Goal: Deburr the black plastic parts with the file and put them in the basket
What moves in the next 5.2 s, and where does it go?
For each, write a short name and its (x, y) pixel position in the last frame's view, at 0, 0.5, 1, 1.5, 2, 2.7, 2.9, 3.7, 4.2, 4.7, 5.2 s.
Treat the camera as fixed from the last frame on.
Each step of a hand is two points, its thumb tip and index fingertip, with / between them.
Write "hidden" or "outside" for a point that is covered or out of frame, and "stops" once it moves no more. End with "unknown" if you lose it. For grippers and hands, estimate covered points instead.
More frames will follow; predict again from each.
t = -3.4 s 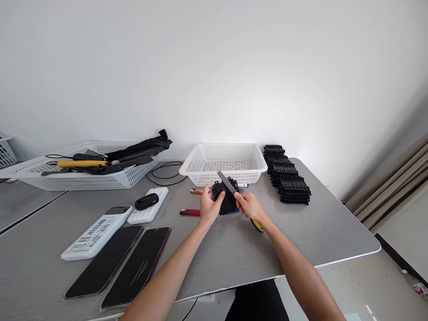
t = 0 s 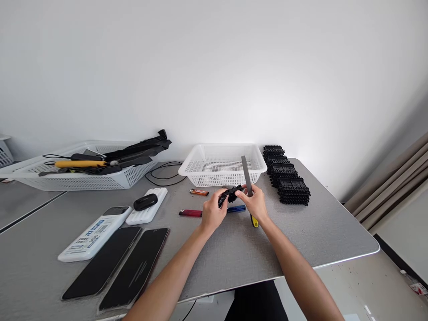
black ribbed plastic part: (229, 194) (227, 193) (225, 194) (231, 189) (220, 181) (225, 182) (225, 183) (225, 185) (218, 184) (215, 186) (214, 187)
metal file with yellow and black handle: (249, 191) (252, 194) (251, 198) (255, 193) (255, 186) (245, 199) (245, 199) (247, 200) (249, 197) stops
left hand: (227, 198)/(227, 191) (223, 193)/(221, 191) (216, 189)/(208, 186) (225, 188)/(223, 186) (217, 189)/(211, 183) (219, 194)/(214, 180) (219, 189)/(215, 179) (219, 188)/(216, 182) (212, 185)/(209, 180) (208, 185)/(206, 181) (207, 184)/(205, 180)
right hand: (237, 192)/(241, 191) (243, 185)/(243, 192) (238, 196)/(242, 194) (244, 188)/(249, 190) (253, 182)/(252, 189) (237, 194)/(248, 205) (237, 193)/(248, 205) (237, 194)/(249, 205) (240, 191)/(252, 202) stops

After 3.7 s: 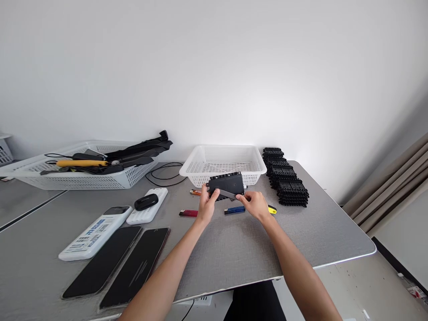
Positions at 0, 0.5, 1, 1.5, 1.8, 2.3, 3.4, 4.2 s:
black ribbed plastic part: (225, 185) (218, 184) (216, 187) (215, 187) (212, 188) hidden (231, 186) (228, 194)
metal file with yellow and black handle: (247, 201) (248, 198) (250, 198) (251, 199) (251, 199) (251, 192) (249, 195) (245, 199)
left hand: (220, 189)/(216, 183) (213, 186)/(210, 181) (209, 186)/(207, 182) stops
right hand: (237, 195)/(249, 206) (240, 192)/(252, 203) (242, 193)/(252, 204) (242, 194)/(252, 204) (242, 194)/(252, 204) (242, 191)/(250, 198) (239, 191)/(238, 190) (236, 201)/(233, 197)

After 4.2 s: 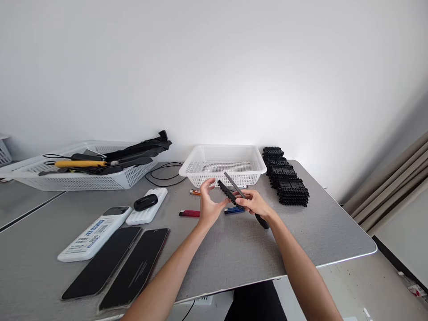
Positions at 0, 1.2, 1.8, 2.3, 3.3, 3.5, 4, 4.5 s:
black ribbed plastic part: (228, 193) (222, 198) (221, 197) (220, 197) (229, 202) (229, 201) (230, 195) (231, 191)
metal file with yellow and black handle: (245, 199) (249, 199) (251, 198) (251, 198) (245, 196) (244, 198) (254, 195) (258, 194)
left hand: (233, 198)/(216, 182) (222, 199)/(210, 196) (221, 197)/(208, 195) (221, 198)/(208, 194) (228, 202)/(219, 200) (227, 204)/(222, 202) (228, 201)/(220, 196) (230, 192)/(224, 183)
right hand: (236, 200)/(233, 197) (239, 197)/(251, 203) (241, 196)/(252, 202) (242, 196)/(253, 202) (235, 201)/(242, 198) (234, 200)/(241, 198) (242, 194)/(244, 187) (245, 191)/(249, 188)

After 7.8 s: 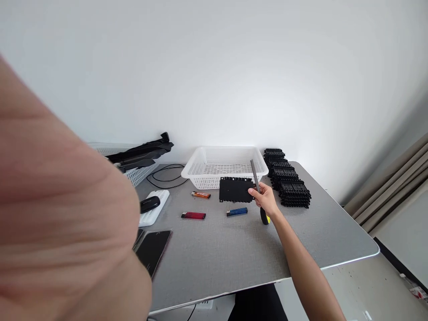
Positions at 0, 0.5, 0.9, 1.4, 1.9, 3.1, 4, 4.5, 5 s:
black ribbed plastic part: (236, 190) (233, 192) (228, 194) (227, 196) (225, 195) (217, 193) (216, 187) stops
metal file with yellow and black handle: (259, 191) (258, 193) (252, 193) (255, 200) (255, 200) (259, 199) (259, 201) (261, 206) (260, 206)
right hand: (247, 190)/(252, 191) (246, 191)/(250, 191) (248, 189)/(248, 195) (242, 196)/(251, 206) (244, 195)/(254, 204) (247, 193)/(257, 204) (251, 199)/(251, 200) (257, 206)/(257, 203) (257, 204)/(257, 203)

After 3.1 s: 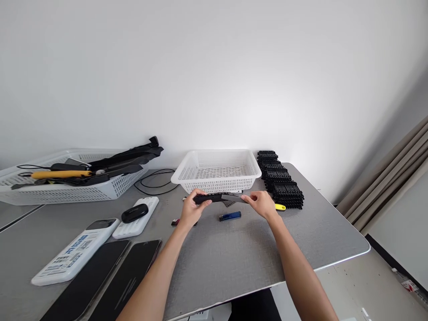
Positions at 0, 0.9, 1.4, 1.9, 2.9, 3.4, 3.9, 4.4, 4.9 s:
black ribbed plastic part: (211, 197) (210, 191) (208, 194) (209, 194) (214, 199) (225, 211) (225, 210) (224, 211) (222, 209)
metal file with yellow and black handle: (253, 202) (254, 204) (256, 209) (254, 210) (262, 215) stops
small gray sandpaper piece: (228, 202) (228, 202) (228, 202) (228, 202) (235, 199) (238, 198) stops
left hand: (212, 199)/(207, 198) (204, 201)/(206, 204) (198, 205)/(201, 206) (196, 205)/(203, 202) (201, 205)/(202, 208) (209, 208)/(213, 213) (216, 199)/(214, 189) (221, 196)/(230, 196) (219, 197)/(231, 195)
right hand: (241, 196)/(252, 207) (246, 202)/(246, 204) (253, 209)/(252, 206) (253, 208)/(252, 206) (226, 202)/(223, 198) (240, 195)/(235, 194) (235, 199)/(235, 195) (243, 193)/(241, 194) (239, 197)/(236, 195)

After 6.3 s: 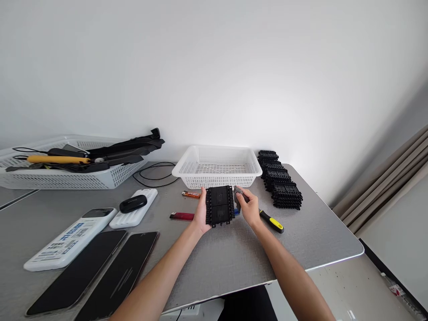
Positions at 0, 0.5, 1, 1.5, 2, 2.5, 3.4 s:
black ribbed plastic part: (220, 205) (221, 206) (214, 203) (206, 198) (209, 200) (218, 204) (227, 207)
small gray sandpaper piece: (239, 194) (235, 196) (237, 196) (231, 207) (226, 208) (230, 196) (235, 197)
left hand: (206, 187)/(227, 188) (207, 188)/(225, 188) (201, 185)/(220, 186) (190, 184)/(209, 182) (195, 184)/(215, 183) (204, 186)/(223, 187) (219, 192)/(231, 189)
right hand: (237, 194)/(234, 187) (235, 200)/(229, 190) (237, 199)/(231, 190) (231, 207)/(222, 201) (229, 210)/(220, 204) (233, 203)/(225, 193) (236, 199)/(231, 193)

